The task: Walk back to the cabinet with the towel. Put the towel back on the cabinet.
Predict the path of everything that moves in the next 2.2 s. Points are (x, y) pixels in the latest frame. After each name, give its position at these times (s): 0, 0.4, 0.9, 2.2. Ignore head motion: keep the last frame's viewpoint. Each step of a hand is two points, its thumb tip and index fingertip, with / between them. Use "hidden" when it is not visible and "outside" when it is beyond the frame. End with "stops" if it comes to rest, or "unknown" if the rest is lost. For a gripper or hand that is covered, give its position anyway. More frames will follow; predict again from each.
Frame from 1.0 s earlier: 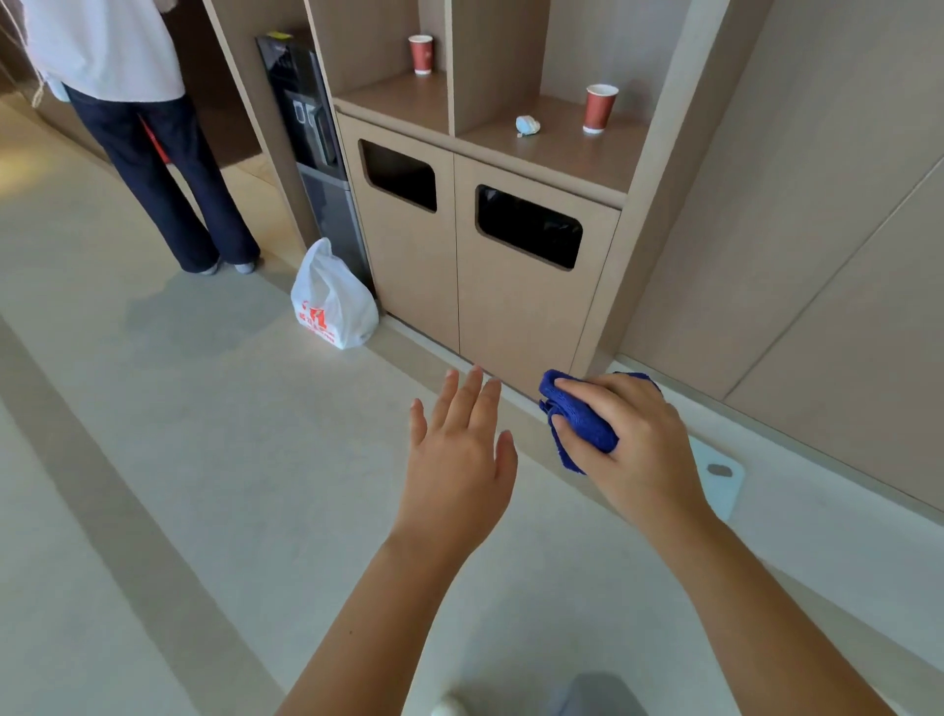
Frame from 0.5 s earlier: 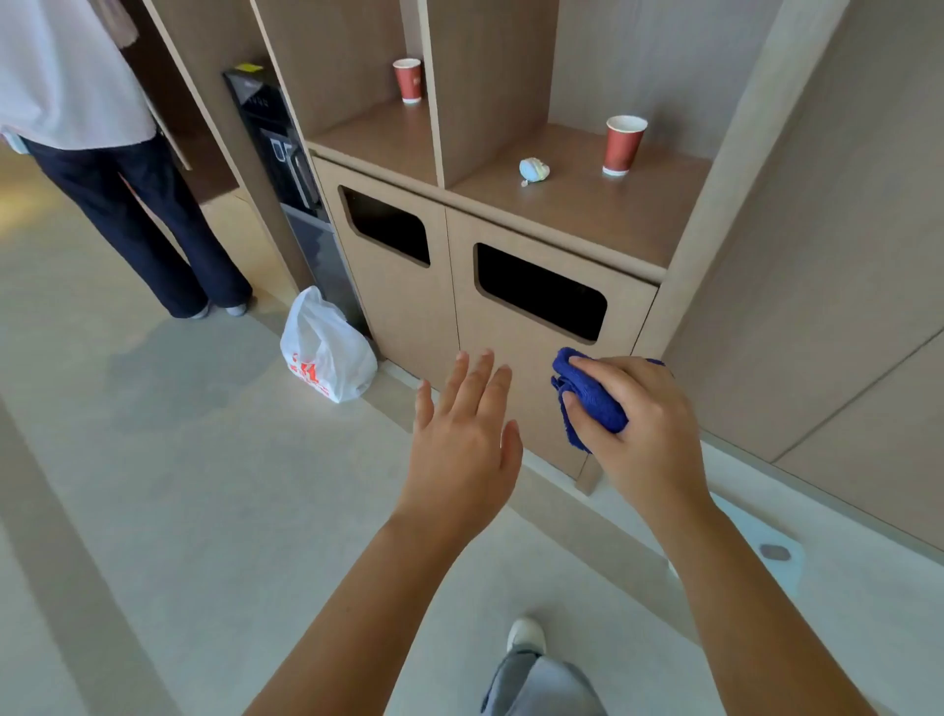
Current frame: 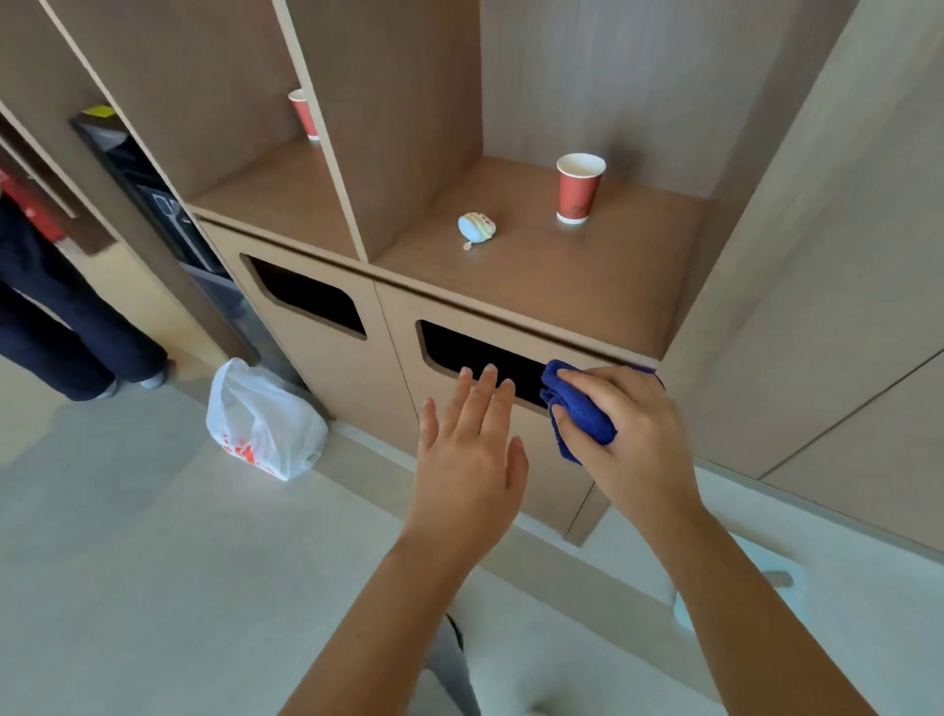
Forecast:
blue towel: (583, 406) (547, 290) (600, 266) (636, 274)
left hand: (513, 436)/(502, 392) (488, 296)/(497, 274) (531, 271)/(542, 258) (583, 275)/(594, 261)
right hand: (562, 404)/(563, 376) (529, 283)/(540, 270) (566, 277)/(584, 255) (593, 281)/(627, 245)

